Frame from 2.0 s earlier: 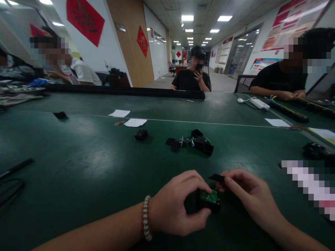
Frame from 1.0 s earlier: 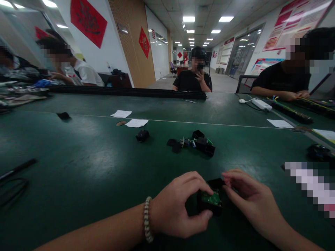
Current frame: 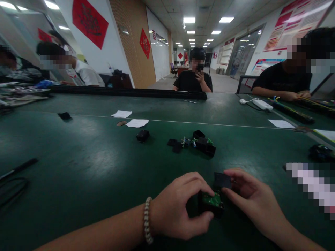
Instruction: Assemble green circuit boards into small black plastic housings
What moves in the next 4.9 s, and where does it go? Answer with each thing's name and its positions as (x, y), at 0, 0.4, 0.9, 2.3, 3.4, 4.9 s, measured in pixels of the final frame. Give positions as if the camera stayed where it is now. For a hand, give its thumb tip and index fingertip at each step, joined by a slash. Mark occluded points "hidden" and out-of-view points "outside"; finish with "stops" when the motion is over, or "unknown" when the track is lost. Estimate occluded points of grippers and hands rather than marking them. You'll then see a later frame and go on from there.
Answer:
flat black plastic cover: (222, 180) (224, 183) (224, 179) (239, 179) (227, 181) (227, 183)
right hand: (223, 190)/(223, 176) (222, 192)/(227, 181) (226, 190)/(231, 194) (242, 192)/(232, 171) (229, 196)/(223, 176) (227, 196)/(221, 178)

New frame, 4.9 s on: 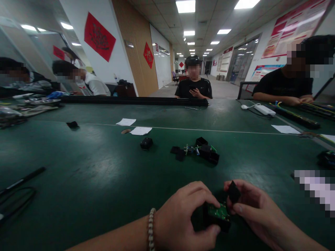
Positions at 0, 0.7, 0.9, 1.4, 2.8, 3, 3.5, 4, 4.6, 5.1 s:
black plastic housing with green circuit board: (218, 216) (218, 216) (218, 215) (218, 215) (218, 215) (218, 214) (218, 215) (219, 213) (219, 211) (218, 204)
left hand: (216, 233)/(222, 210) (215, 232)/(222, 209) (217, 233)/(222, 209) (216, 234)/(221, 210) (217, 232)/(221, 208) (217, 233)/(223, 209) (218, 232)/(222, 208) (218, 231)/(223, 208) (217, 225)/(223, 206) (212, 214)/(219, 198)
right hand: (235, 207)/(226, 186) (235, 204)/(227, 191) (234, 204)/(227, 191) (236, 202)/(225, 189) (239, 203)/(227, 191) (239, 202)/(228, 188) (236, 200)/(233, 188) (236, 200)/(228, 184) (238, 202)/(228, 185) (238, 202)/(231, 190)

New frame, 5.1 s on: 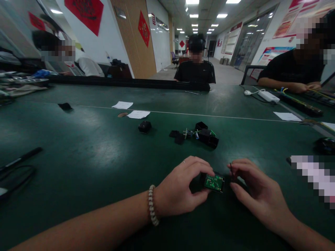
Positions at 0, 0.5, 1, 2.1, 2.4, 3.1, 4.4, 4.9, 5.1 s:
flat black plastic cover: (232, 171) (232, 176) (230, 179) (221, 182) (221, 184) (219, 185) stops
right hand: (232, 181)/(227, 171) (232, 182)/(227, 172) (228, 187)/(224, 174) (228, 190)/(221, 175) (230, 191)/(220, 176) (229, 192)/(220, 177) (228, 192)/(219, 179) stops

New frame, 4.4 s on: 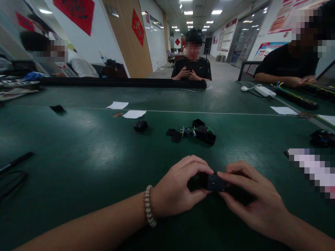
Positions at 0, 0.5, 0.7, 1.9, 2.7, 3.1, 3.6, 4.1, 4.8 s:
flat black plastic cover: (217, 183) (216, 183) (216, 183) (215, 176) (214, 172) (214, 172) (216, 179) stops
left hand: (209, 192)/(213, 175) (209, 193)/(214, 176) (209, 194)/(215, 176) (210, 190)/(211, 173) (212, 192)/(208, 171) (212, 192)/(207, 171) (212, 195)/(212, 177) (209, 194)/(213, 173) (209, 191)/(212, 171)
right hand: (226, 189)/(217, 176) (227, 189)/(216, 177) (226, 189)/(215, 176) (227, 190)/(224, 172) (226, 192)/(221, 172) (225, 192)/(221, 173) (224, 187)/(218, 175) stops

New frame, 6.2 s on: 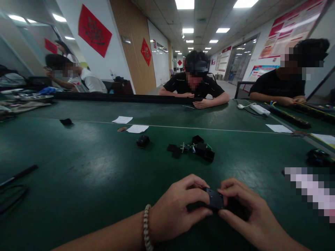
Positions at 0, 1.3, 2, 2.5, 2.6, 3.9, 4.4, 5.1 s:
black plastic housing with green circuit board: (213, 202) (210, 195) (212, 198) (211, 199) (211, 199) (211, 205) stops
flat black plastic cover: (215, 199) (212, 190) (213, 194) (212, 194) (212, 194) (213, 201) stops
left hand: (210, 214)/(213, 208) (210, 207)/(206, 196) (210, 211)/(207, 200) (210, 213)/(208, 201) (210, 212)/(208, 202) (216, 223)/(210, 199) (214, 222)/(209, 197) (207, 205)/(209, 202)
right hand: (221, 208)/(219, 202) (224, 209)/(219, 197) (223, 206)/(220, 203) (224, 206)/(220, 206) (225, 206)/(220, 205) (227, 210)/(221, 209) (224, 211)/(220, 208) (226, 213)/(220, 209)

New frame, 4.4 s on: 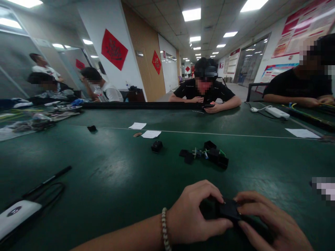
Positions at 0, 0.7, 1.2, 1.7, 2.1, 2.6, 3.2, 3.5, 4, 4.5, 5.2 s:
black plastic housing with green circuit board: (228, 213) (230, 215) (230, 215) (229, 213) (230, 213) (229, 216) (230, 214) (230, 209) (228, 206) (231, 210) (229, 210)
flat black plastic cover: (229, 208) (231, 210) (231, 210) (230, 207) (230, 208) (231, 210) (231, 208) (232, 202) (229, 200) (231, 204) (231, 207)
left hand: (233, 232)/(225, 205) (224, 213)/(226, 210) (224, 213)/(226, 210) (221, 207)/(224, 208) (221, 209)/(225, 208) (231, 236)/(236, 211) (227, 226)/(236, 212) (219, 214)/(235, 210) (228, 233)/(238, 213) (226, 225)/(235, 212) (226, 225)/(233, 210)
right hand: (244, 221)/(239, 217) (245, 224)/(239, 219) (247, 221)/(239, 220) (244, 219)/(238, 216) (245, 220)/(249, 219) (246, 221)/(249, 221) (245, 221)/(246, 219) (244, 215)/(235, 203) (243, 217)/(235, 212) (243, 220)/(236, 213) (241, 222)/(237, 217)

